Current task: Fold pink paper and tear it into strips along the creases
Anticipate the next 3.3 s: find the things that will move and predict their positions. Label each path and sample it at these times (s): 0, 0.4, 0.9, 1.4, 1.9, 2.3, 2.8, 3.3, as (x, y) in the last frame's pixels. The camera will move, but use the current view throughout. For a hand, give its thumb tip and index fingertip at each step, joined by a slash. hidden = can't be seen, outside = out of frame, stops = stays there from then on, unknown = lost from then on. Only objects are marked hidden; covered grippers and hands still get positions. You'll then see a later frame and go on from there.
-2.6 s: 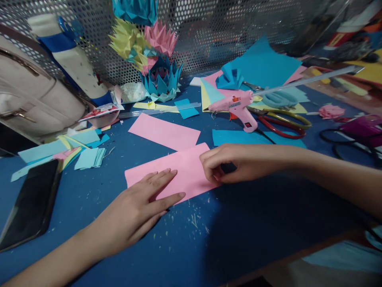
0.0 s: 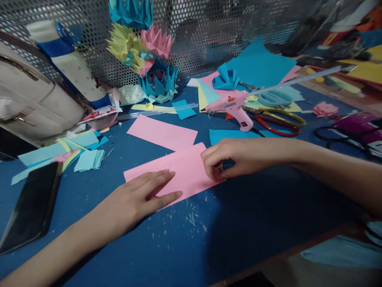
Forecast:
left hand: (154, 196)/(182, 193) (153, 195)/(182, 193) (153, 197)/(181, 194) (153, 196)/(181, 195) (153, 197)/(182, 194) (158, 197)/(187, 193) (177, 199)/(193, 187) (177, 198)/(191, 186)
right hand: (216, 180)/(220, 185) (217, 179)/(220, 186) (216, 180)/(220, 186) (216, 180)/(220, 186) (219, 177)/(219, 183) (218, 180)/(217, 185) (207, 177)/(203, 181) (175, 168)/(165, 163)

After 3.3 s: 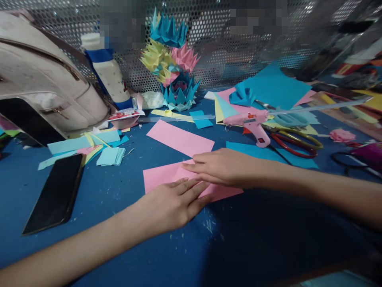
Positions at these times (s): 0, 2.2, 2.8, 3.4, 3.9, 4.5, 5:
large pink paper sheet: (189, 181) (189, 182) (187, 184) (212, 209) (226, 207) (235, 225) (232, 218)
left hand: (196, 204)/(210, 194) (194, 202)/(209, 193) (197, 200)/(208, 192) (179, 177)/(189, 167) (179, 160)/(185, 136) (191, 160)/(199, 134) (195, 163)/(202, 135)

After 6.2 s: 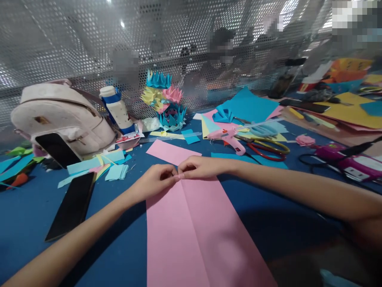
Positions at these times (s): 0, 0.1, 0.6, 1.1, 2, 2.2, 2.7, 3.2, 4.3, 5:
large pink paper sheet: (194, 231) (192, 225) (189, 213) (192, 211) (188, 209) (190, 215) (188, 217) stops
left hand: (181, 178)/(175, 183) (179, 177)/(175, 184) (181, 176)/(176, 186) (175, 173)/(169, 181) (175, 176)/(169, 183) (178, 184)/(171, 189) (183, 185)/(170, 192) (183, 185)/(170, 192) (181, 179)/(177, 191) (181, 185)/(174, 191)
right hand: (178, 179)/(187, 181) (178, 178)/(186, 182) (180, 179)/(183, 184) (183, 174)/(191, 176) (183, 174)/(188, 179) (183, 180)/(182, 183) (180, 187)/(184, 189) (180, 185)/(184, 187) (177, 178)/(182, 184) (181, 184)/(184, 185)

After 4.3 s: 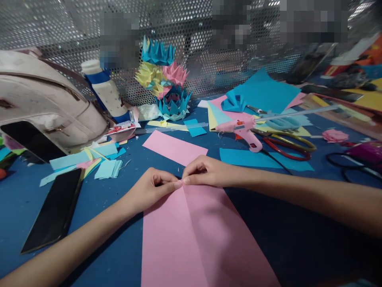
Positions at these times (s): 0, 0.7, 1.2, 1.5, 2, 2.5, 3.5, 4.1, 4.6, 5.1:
large pink paper sheet: (195, 234) (192, 233) (191, 233) (191, 233) (191, 233) (194, 225) (169, 184) (169, 186) (169, 183) (173, 181)
left hand: (185, 184)/(179, 197) (184, 192)/(176, 197) (183, 199)/(167, 199) (183, 200)/(166, 198) (179, 201)/(158, 196) (167, 194)/(152, 192) (147, 161)/(141, 165) (139, 157)/(137, 169) (138, 156)/(137, 167) (145, 162)/(123, 175)
right hand: (181, 185)/(186, 190) (185, 192)/(188, 191) (189, 194)/(193, 191) (193, 198)/(196, 193) (193, 196)/(200, 191) (197, 189)/(204, 184) (189, 149)/(186, 143) (188, 150)/(191, 149) (188, 147)/(188, 146) (187, 154)/(191, 150)

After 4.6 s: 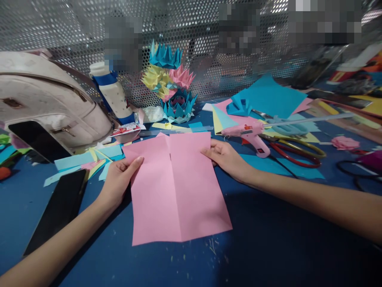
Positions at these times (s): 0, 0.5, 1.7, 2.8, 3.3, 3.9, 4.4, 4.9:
large pink paper sheet: (175, 187) (180, 186) (175, 171) (174, 161) (174, 161) (176, 158) (171, 152) (172, 151)
left hand: (145, 159)/(143, 170) (151, 165)/(129, 178) (153, 167)/(149, 167) (153, 166)/(145, 175) (153, 165)/(134, 180) (156, 170)/(152, 165) (152, 165)/(150, 166) (151, 165)/(147, 170)
right hand: (196, 152)/(194, 150) (195, 158)/(198, 154) (195, 156)/(195, 153) (198, 151)/(193, 146) (199, 149)/(194, 145) (202, 145)/(196, 142) (197, 151)/(193, 143) (197, 152)/(193, 143)

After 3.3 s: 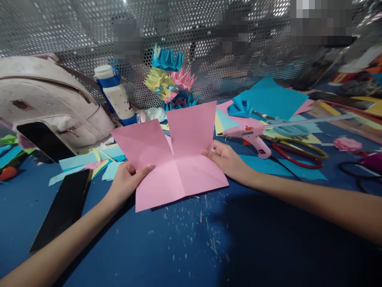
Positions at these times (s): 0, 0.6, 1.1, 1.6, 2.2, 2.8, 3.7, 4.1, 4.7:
large pink paper sheet: (175, 161) (178, 158) (173, 152) (174, 152) (176, 152) (175, 149) (175, 154) (175, 153) (187, 252)
left hand: (155, 165)/(136, 179) (158, 170)/(154, 165) (154, 165)/(152, 166) (153, 165)/(149, 170) (158, 170)/(154, 168) (155, 166)/(149, 169) (153, 164)/(147, 169) (150, 163)/(147, 163) unknown
right hand: (200, 149)/(195, 145) (203, 146)/(197, 143) (198, 152)/(194, 144) (198, 152)/(194, 143) (199, 153)/(195, 141) (195, 159)/(202, 161) (196, 160)/(195, 155) (198, 157)/(196, 153) (202, 188)/(195, 180)

